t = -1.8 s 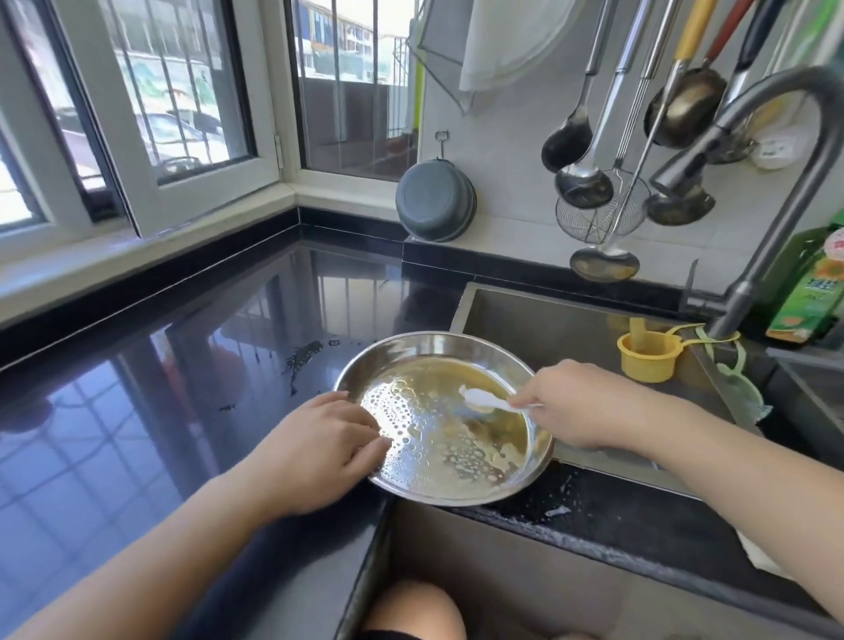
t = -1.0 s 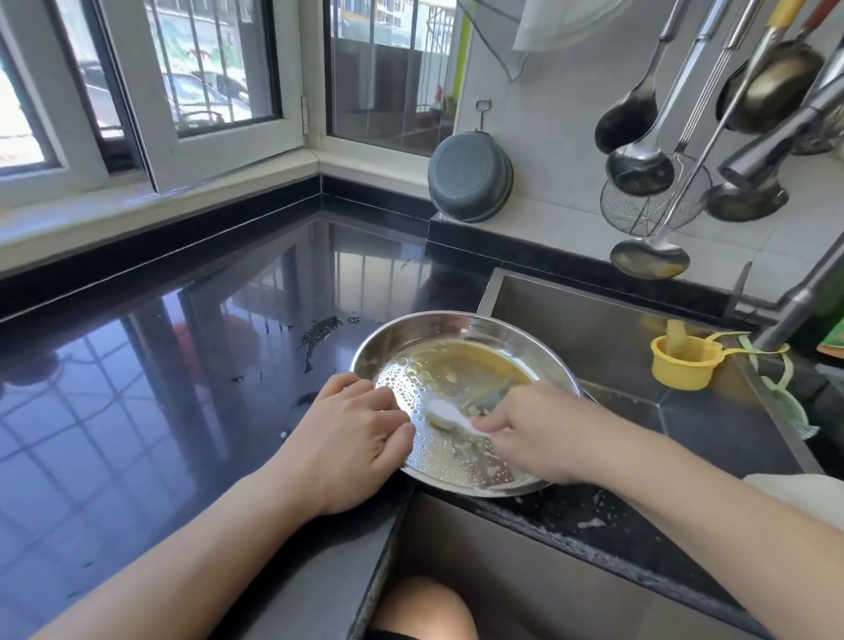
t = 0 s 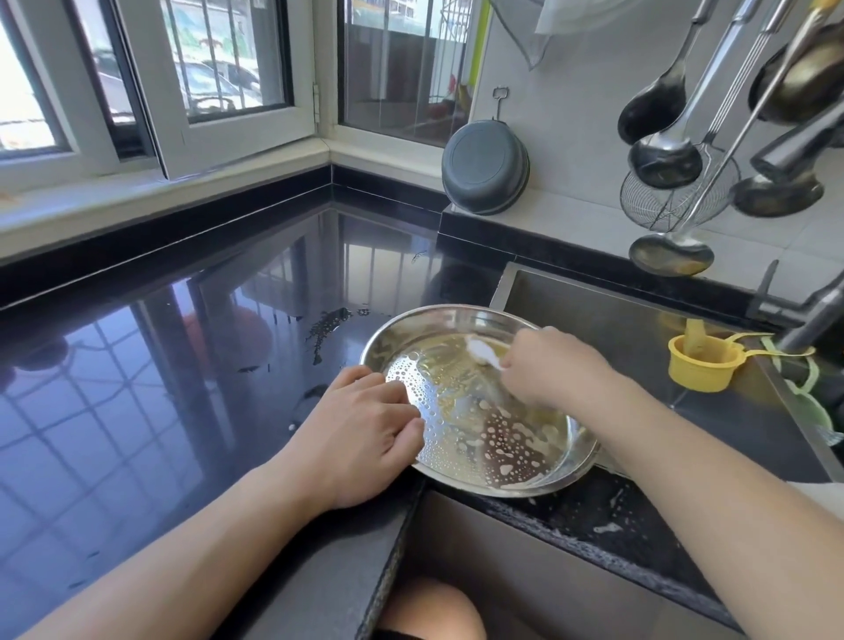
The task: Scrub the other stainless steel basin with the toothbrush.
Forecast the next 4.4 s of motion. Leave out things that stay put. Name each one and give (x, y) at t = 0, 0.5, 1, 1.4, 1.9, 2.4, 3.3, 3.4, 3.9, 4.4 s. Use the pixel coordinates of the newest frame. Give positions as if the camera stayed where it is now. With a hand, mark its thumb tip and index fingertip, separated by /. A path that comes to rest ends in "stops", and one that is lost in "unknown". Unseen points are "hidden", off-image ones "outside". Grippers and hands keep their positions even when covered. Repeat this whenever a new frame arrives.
round stainless steel basin: (477, 401) (475, 401) (474, 396) (480, 399) (470, 391) (473, 391) (466, 388) stops
white toothbrush: (488, 355) (453, 355) (412, 385) (516, 351) (425, 404) (541, 362) (514, 351) (534, 378) (536, 401) (541, 382)
left hand: (412, 408)/(391, 443) (409, 414)/(398, 445) (410, 415)/(402, 444) (412, 415)/(407, 444) (405, 416)/(403, 421) (408, 419)/(409, 441) (412, 417)/(417, 444) stops
right hand: (512, 368)/(507, 373) (483, 371)/(473, 377) (449, 397)/(421, 390) (544, 377)/(543, 362) (439, 404)/(408, 400) (571, 365)/(563, 371) (544, 362)/(543, 366) (569, 393)/(568, 404) (576, 415)/(586, 424) (582, 405)/(574, 408)

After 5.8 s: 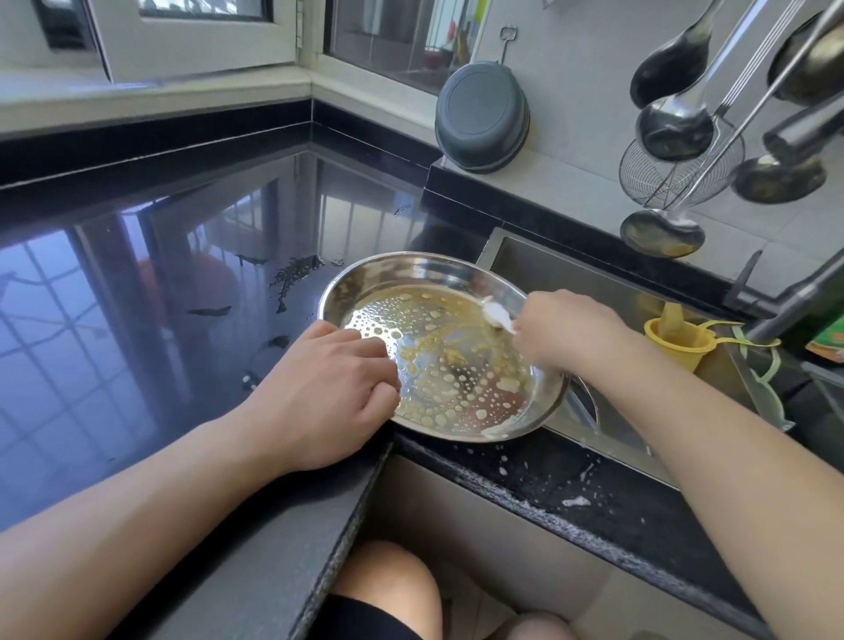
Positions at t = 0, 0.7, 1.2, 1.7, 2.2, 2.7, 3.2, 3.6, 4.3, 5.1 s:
round stainless steel basin: (443, 347) (443, 346) (434, 337) (440, 338) (436, 313) (414, 304) (410, 303) (408, 307) (429, 328) (354, 244)
white toothbrush: (501, 317) (447, 299) (397, 361) (529, 377) (532, 326) (527, 350) (512, 369) (468, 397) (523, 355) (452, 317)
left hand: (383, 374)/(382, 404) (382, 373)/(382, 405) (379, 368)/(374, 373) (408, 372)/(379, 398) (370, 370)/(372, 394) (372, 392)/(399, 412) (385, 400)/(406, 419) (382, 402)/(415, 416) (351, 340)/(321, 342) (248, 195)/(246, 158)
right hand: (521, 331)/(513, 337) (477, 309)/(467, 313) (400, 348)/(374, 371) (577, 373)/(560, 387) (574, 323)/(556, 331) (565, 339)/(576, 354) (545, 354)/(545, 351) (504, 381)/(492, 387) (570, 369)/(549, 388) (481, 327)/(459, 327)

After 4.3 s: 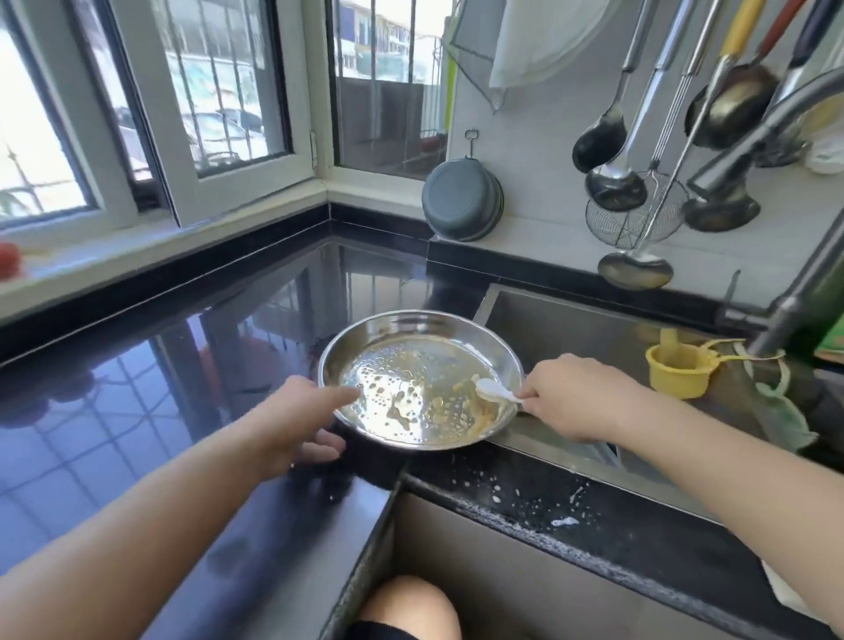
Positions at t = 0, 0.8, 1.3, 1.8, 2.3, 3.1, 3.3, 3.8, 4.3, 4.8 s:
round stainless steel basin: (421, 380) (353, 322) (347, 326) (353, 327) (355, 332) (353, 343) (351, 333) (342, 322) (345, 315) (350, 317)
white toothbrush: (502, 393) (436, 369) (435, 367) (423, 398) (435, 304) (434, 401) (443, 389) (416, 399) (408, 378) (413, 391)
left hand: (358, 398)/(336, 402) (273, 299)/(270, 275) (268, 308)/(300, 257) (270, 303)/(298, 259) (271, 305)/(299, 260) (261, 322)/(281, 293) (263, 316)/(271, 280) (254, 350)/(248, 325) (279, 364)/(285, 318) (283, 366)/(283, 341)
right hand: (544, 400)/(528, 419) (459, 374)/(444, 376) (459, 364)/(448, 371) (452, 393)/(436, 398) (472, 299)/(452, 294) (461, 404)/(434, 397) (464, 402)/(442, 391) (452, 399)/(423, 396) (440, 396)/(430, 395) (452, 392)/(438, 396)

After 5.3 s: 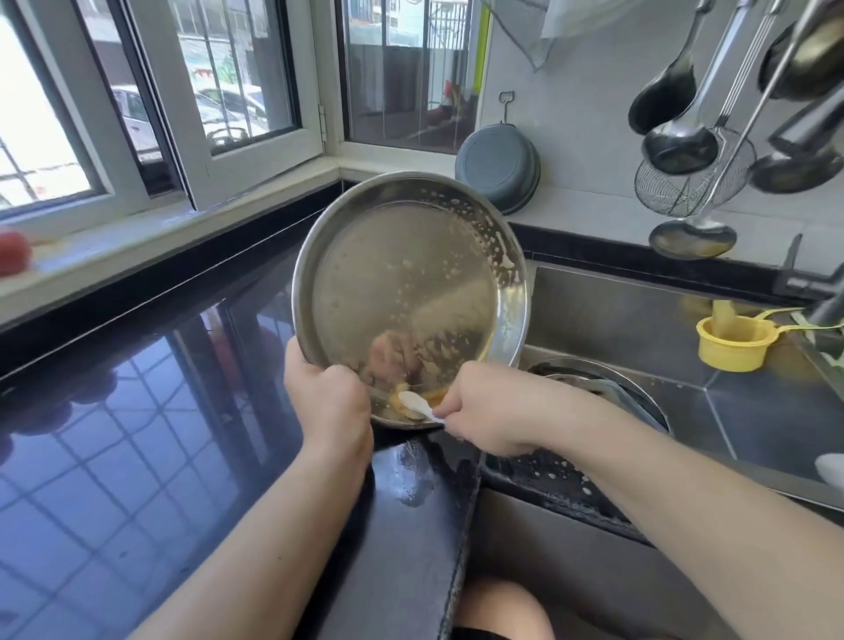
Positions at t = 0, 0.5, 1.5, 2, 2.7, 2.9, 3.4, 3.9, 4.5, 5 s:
round stainless steel basin: (411, 300) (415, 308) (414, 297) (404, 304) (395, 305) (380, 317) (378, 318) (394, 315) (399, 317) (399, 326)
white toothbrush: (422, 408) (480, 395) (439, 405) (465, 397) (437, 419) (486, 372) (463, 408) (490, 269) (449, 402) (486, 371)
left hand: (347, 380)/(340, 326) (332, 343)/(346, 307) (348, 370)/(342, 316) (306, 327)/(323, 315) (312, 358)/(309, 288) (307, 364)/(306, 307) (313, 364)/(304, 305) (325, 357)/(323, 288) (321, 361)/(309, 309) (330, 372)/(321, 300)
right hand: (452, 418)/(441, 424) (528, 393)/(507, 409) (478, 415)/(472, 420) (504, 401)/(485, 401) (470, 431)/(432, 431) (517, 384)/(491, 372) (496, 420)/(462, 407) (538, 264)/(495, 254) (497, 403)/(487, 421) (538, 366)/(524, 374)

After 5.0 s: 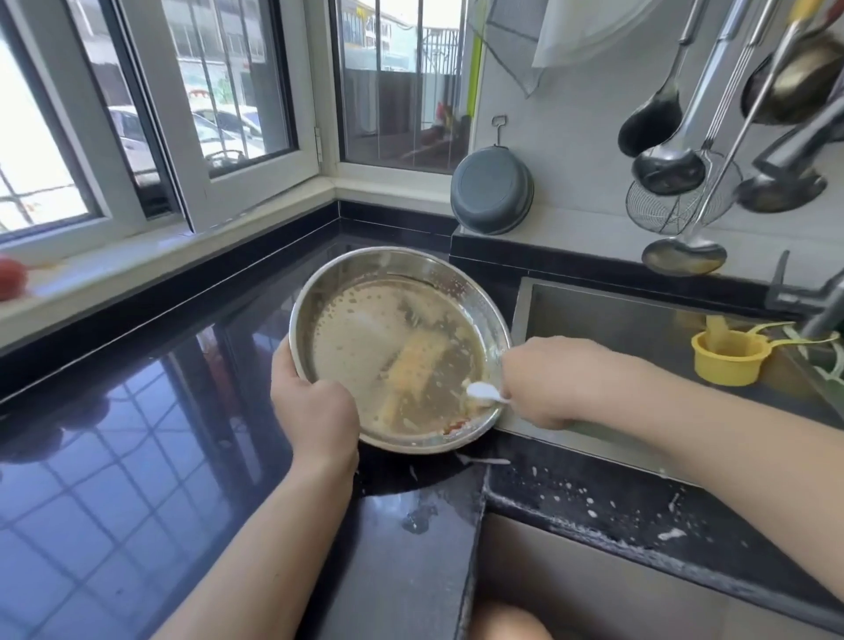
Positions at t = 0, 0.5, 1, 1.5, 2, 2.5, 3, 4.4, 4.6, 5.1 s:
round stainless steel basin: (400, 350) (399, 345) (409, 331) (394, 339) (387, 323) (398, 321) (382, 338) (408, 324) (405, 326) (406, 347)
white toothbrush: (488, 393) (474, 415) (425, 435) (461, 417) (400, 429) (443, 430) (437, 427) (464, 413) (431, 435) (485, 379)
left hand: (331, 397)/(322, 324) (317, 388)/(300, 329) (332, 388)/(315, 321) (303, 379)/(311, 332) (318, 395)/(291, 317) (326, 395)/(295, 311) (290, 371)/(309, 309) (327, 371)/(318, 314) (306, 351)/(320, 337) (324, 393)/(336, 362)
right hand: (540, 388)/(525, 396) (519, 411)/(504, 426) (464, 428)/(465, 444) (508, 416)/(486, 422) (440, 443)/(436, 453) (475, 443)/(466, 448) (477, 437)/(458, 434) (500, 421)/(492, 425) (474, 443)/(480, 463) (525, 404)/(503, 398)

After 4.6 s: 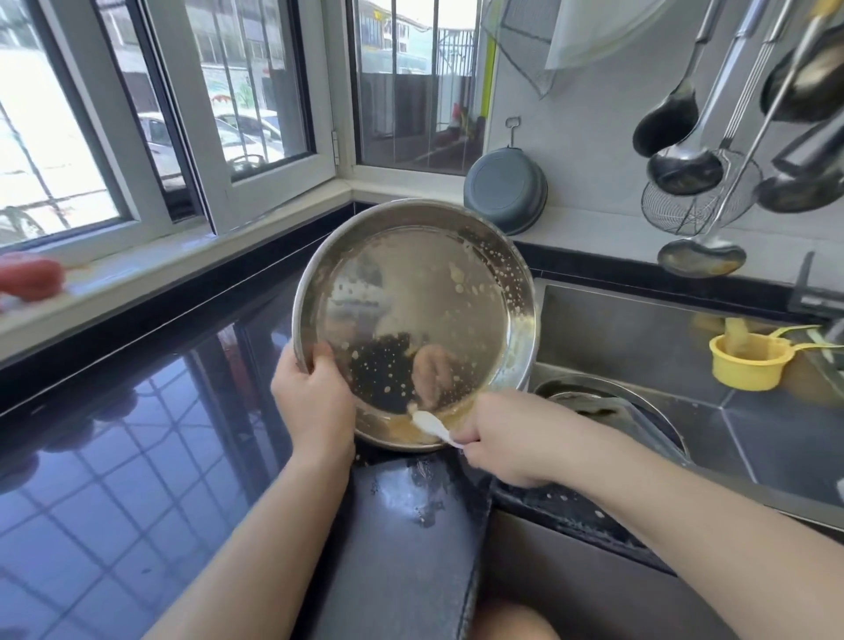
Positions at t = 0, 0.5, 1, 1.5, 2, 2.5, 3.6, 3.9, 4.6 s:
round stainless steel basin: (415, 325) (417, 345) (409, 329) (411, 327) (424, 318) (427, 314) (410, 317) (406, 326) (609, 329)
white toothbrush: (439, 430) (494, 377) (399, 426) (483, 375) (433, 418) (461, 417) (448, 408) (394, 401) (652, 397)
left hand: (320, 348)/(334, 334) (337, 388)/(349, 359) (328, 372)/(320, 340) (368, 371)/(358, 341) (355, 358)/(343, 322) (357, 346)/(331, 309) (345, 346)/(315, 310) (334, 343)/(314, 312) (553, 294)/(564, 280)
right hand: (481, 439)/(486, 458) (533, 402)/(512, 396) (429, 443)/(414, 442) (519, 386)/(509, 380) (465, 422)/(457, 425) (490, 420)/(491, 422) (481, 406)/(477, 409) (426, 406)/(402, 407) (702, 398)/(686, 399)

